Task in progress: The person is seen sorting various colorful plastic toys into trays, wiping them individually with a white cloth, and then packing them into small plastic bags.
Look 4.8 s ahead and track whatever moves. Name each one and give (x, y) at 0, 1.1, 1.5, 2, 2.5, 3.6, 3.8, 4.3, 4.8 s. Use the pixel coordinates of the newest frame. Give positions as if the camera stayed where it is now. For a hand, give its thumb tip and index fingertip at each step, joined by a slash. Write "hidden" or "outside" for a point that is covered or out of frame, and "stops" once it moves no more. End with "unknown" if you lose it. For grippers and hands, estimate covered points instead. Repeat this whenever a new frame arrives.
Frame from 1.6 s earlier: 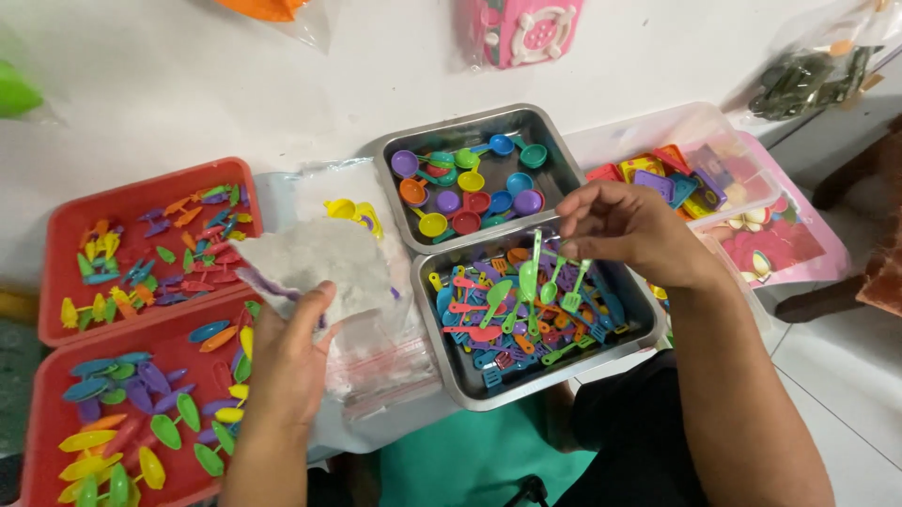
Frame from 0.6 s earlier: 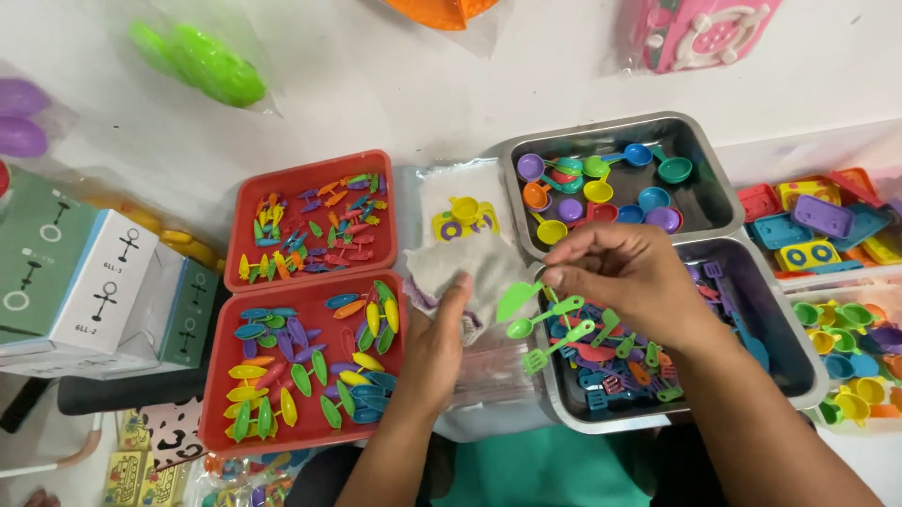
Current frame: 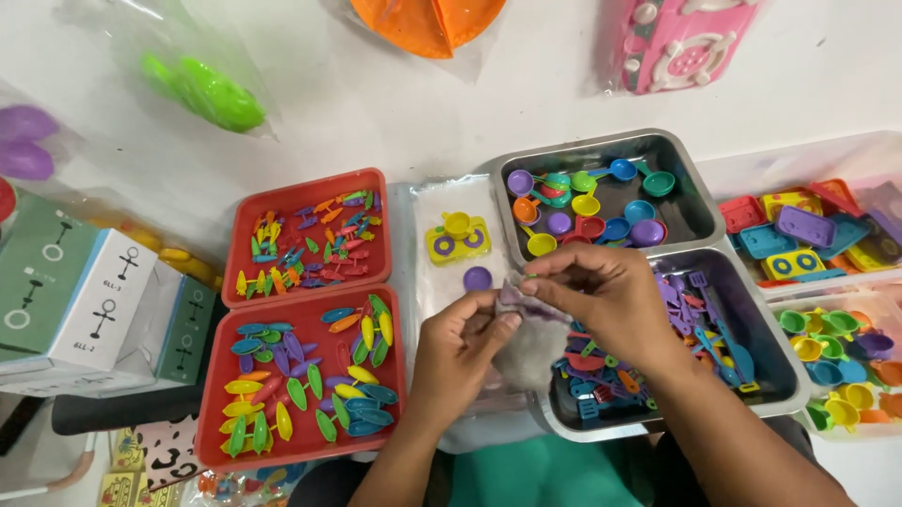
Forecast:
white cloth with purple lining: (528, 335) (524, 341) (505, 315) (458, 290) (493, 309) (501, 327) (489, 302) (496, 313) (457, 285)
green toy utensil set: hidden hidden (548, 296) (556, 248) (507, 270) (514, 290) (525, 270) (511, 268) (550, 233)
left hand: (509, 325)/(514, 294) (514, 320)/(486, 265) (496, 306)/(469, 258) (425, 290)/(439, 272) (476, 298)/(478, 301) (498, 310)/(498, 318) (487, 293)/(490, 305) (503, 298)/(497, 303) (419, 287)/(437, 257)
right hand: (534, 286)/(531, 267) (520, 304)/(513, 293) (544, 304)/(523, 281) (588, 243)/(584, 239) (532, 282)/(531, 278) (538, 309)/(535, 306) (547, 292)/(541, 289) (532, 301)/(533, 279) (550, 283)/(549, 264)

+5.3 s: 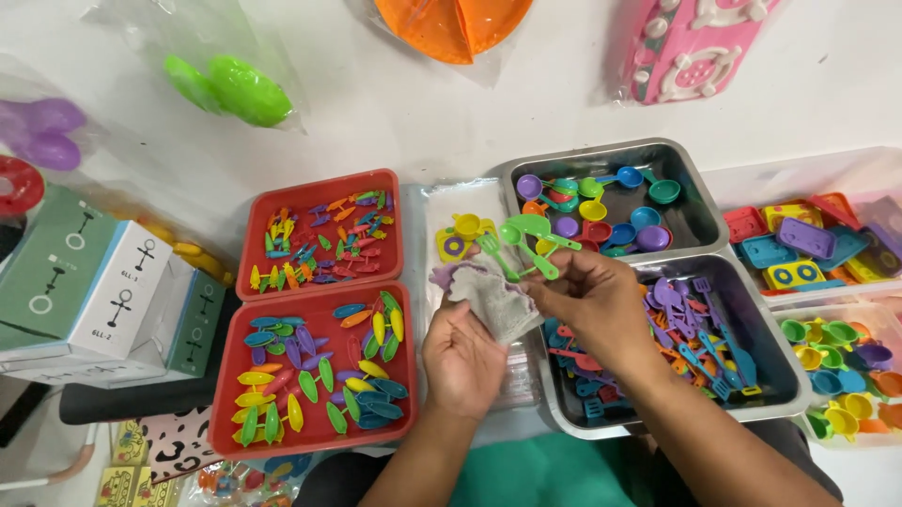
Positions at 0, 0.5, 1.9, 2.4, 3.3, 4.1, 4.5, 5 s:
white cloth with purple lining: (490, 297) (508, 292) (523, 296) (509, 311) (389, 277) (502, 295) (509, 307) (513, 354)
green toy utensil set: (524, 245) (534, 262) (570, 290) (539, 287) (506, 343) hidden hidden (468, 296)
left hand: (469, 298)/(478, 262) (497, 287)/(495, 266) (496, 283)/(508, 288) (507, 295)/(503, 312) (366, 267)/(371, 256) (462, 279)/(452, 319) (461, 304)/(481, 282) (484, 344)/(496, 294)
right hand: (527, 292)/(536, 279) (522, 307)/(526, 270) (569, 249)/(571, 238) (543, 292)/(535, 279) (527, 322)/(516, 318) (542, 284)/(535, 279) (555, 290)/(555, 264) (526, 358)/(518, 354)

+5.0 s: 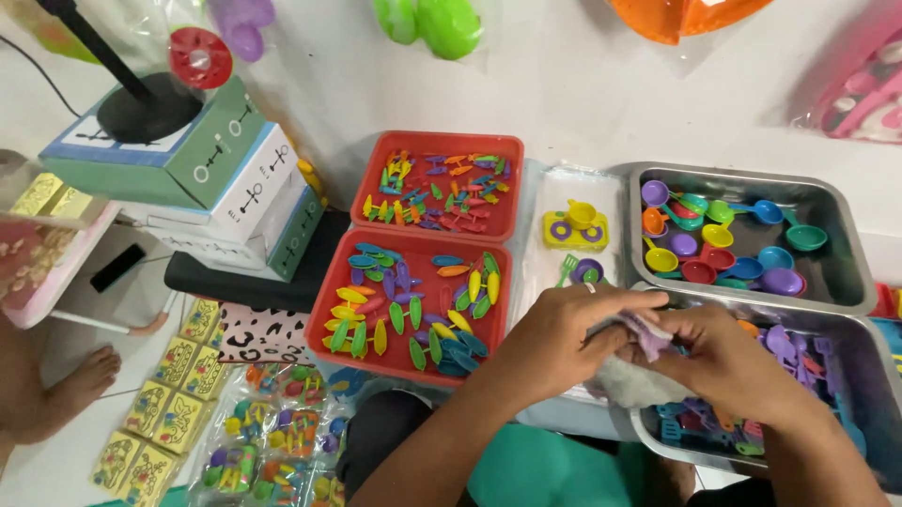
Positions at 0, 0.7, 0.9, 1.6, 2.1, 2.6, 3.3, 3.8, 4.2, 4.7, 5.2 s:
white cloth with purple lining: (637, 359) (698, 300) (715, 298) (758, 287) (649, 284) (652, 308) (670, 304) (688, 304) (709, 295) (684, 300) (697, 281)
small red toy vegetable pair: hidden hidden hidden (503, 183) hidden hidden hidden hidden (675, 300) (647, 270) (666, 287)
left hand: (619, 340)/(657, 294) (461, 206)/(475, 192) (470, 203)/(473, 186) (496, 196)/(509, 169) (642, 290)/(638, 268) (647, 306)/(648, 275) (661, 311)/(655, 290) (667, 320)/(666, 305) (666, 307)/(659, 290) (656, 287)/(635, 253) (658, 303)/(660, 272)
right hand: (638, 368)/(629, 361) (707, 300)/(698, 290) (719, 299)/(712, 279) (752, 278)/(741, 259) (796, 273)/(669, 265) (684, 300)/(665, 297) (686, 298)/(687, 271) (692, 295)/(674, 309) (691, 300)/(690, 307) (699, 308)/(685, 294) (693, 298)/(688, 307)

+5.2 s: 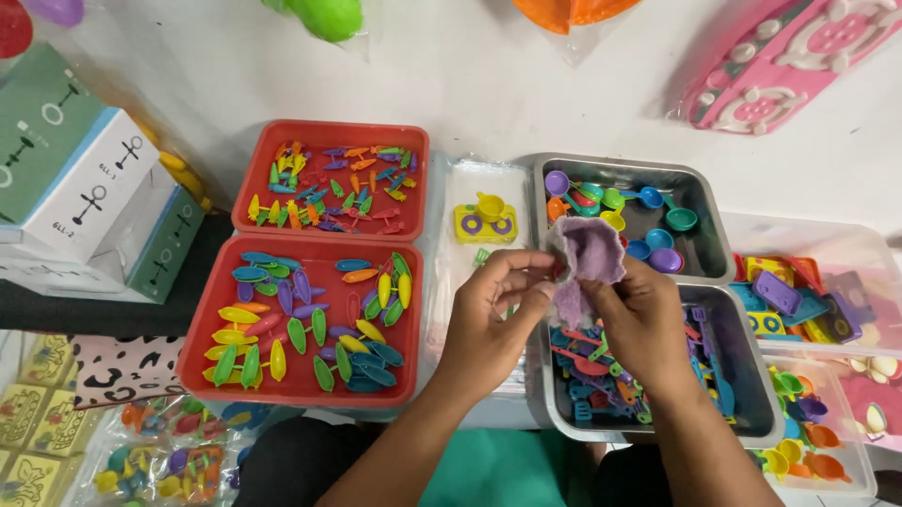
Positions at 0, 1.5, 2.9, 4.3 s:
white cloth with purple lining: (585, 265) (603, 271) (554, 290) (629, 282)
small red toy vegetable pair: (555, 275) (478, 302) stops
left hand: (550, 291)/(550, 259) (479, 275)/(482, 236) (540, 269)/(529, 304) outside
right hand: (583, 281)/(579, 291) (632, 257)/(616, 266) (587, 290)/(596, 261) (666, 267)/(633, 263)

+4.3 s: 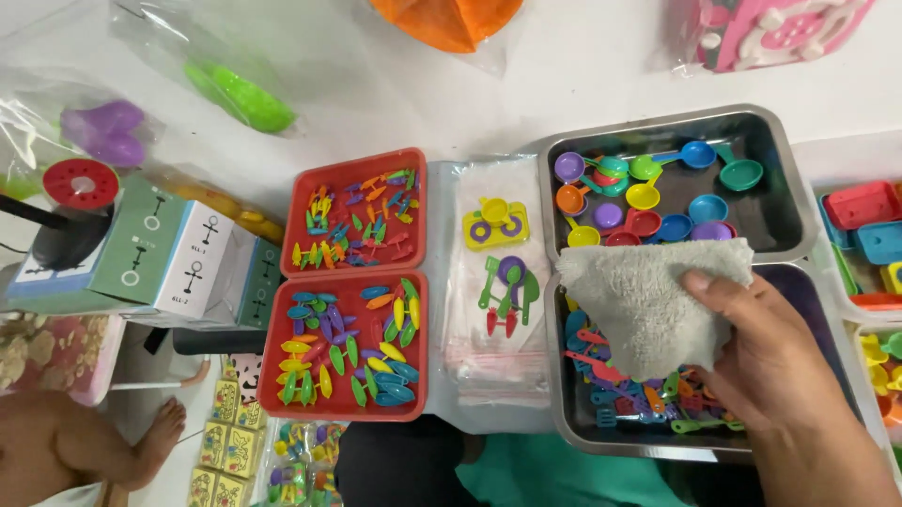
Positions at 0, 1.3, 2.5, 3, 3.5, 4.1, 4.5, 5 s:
white cloth with purple lining: (653, 303) (654, 321) (662, 331) (668, 325) (685, 316) (631, 304) (611, 320) (611, 301)
yellow toy corn pair: (293, 355) (293, 355) (293, 355) (293, 355) (293, 355) (310, 355) (320, 355) (396, 325)
left hand: (142, 485)/(92, 506) (134, 484)/outside (116, 409)/(74, 460) unknown
right hand: (695, 282)/(661, 274) (695, 298)/(670, 288) (698, 311)/(668, 308) (708, 309)/(687, 284) (732, 308)/(704, 279) (657, 285)/(644, 257) (629, 299)/(619, 275) (630, 299)/(621, 275)

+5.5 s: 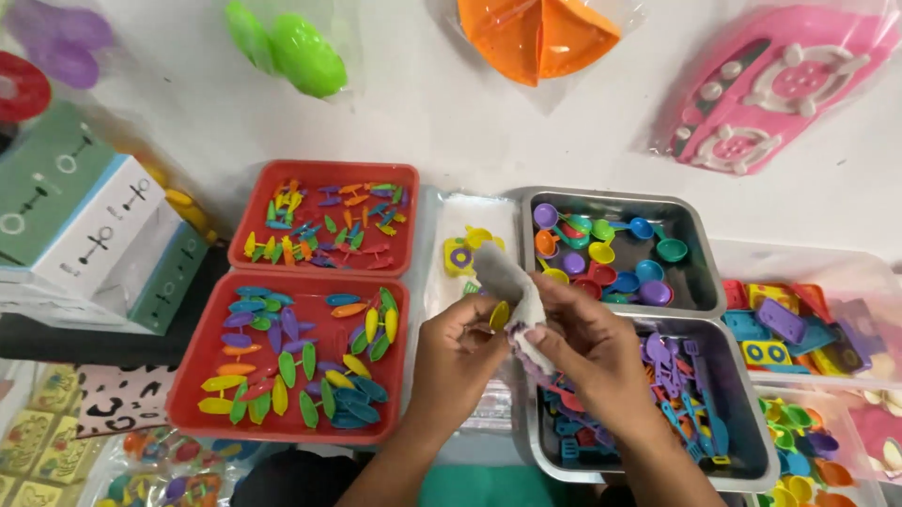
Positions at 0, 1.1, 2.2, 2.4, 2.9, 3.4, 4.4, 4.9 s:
white cloth with purple lining: (516, 303) (538, 343) (550, 325) (548, 335) (535, 329) (554, 323) (554, 325) (603, 298)
yellow toy corn pair: (499, 317) (523, 345) (543, 341) (536, 336) (535, 349) (534, 347) (524, 309) (513, 294)
left hand: (516, 334)/(515, 312) (521, 352)/(515, 329) (515, 332)/(517, 307) (533, 343)/(530, 305) (528, 342)/(526, 317) (526, 332)/(521, 314) (526, 336)/(523, 302) (521, 308)/(512, 297)
right hand: (535, 340)/(539, 278) (541, 336)/(537, 314) (566, 319)/(552, 314) (553, 320)/(536, 299) (539, 321)/(536, 319) (541, 326)/(548, 312) (545, 317)/(535, 300) (620, 278)/(603, 300)

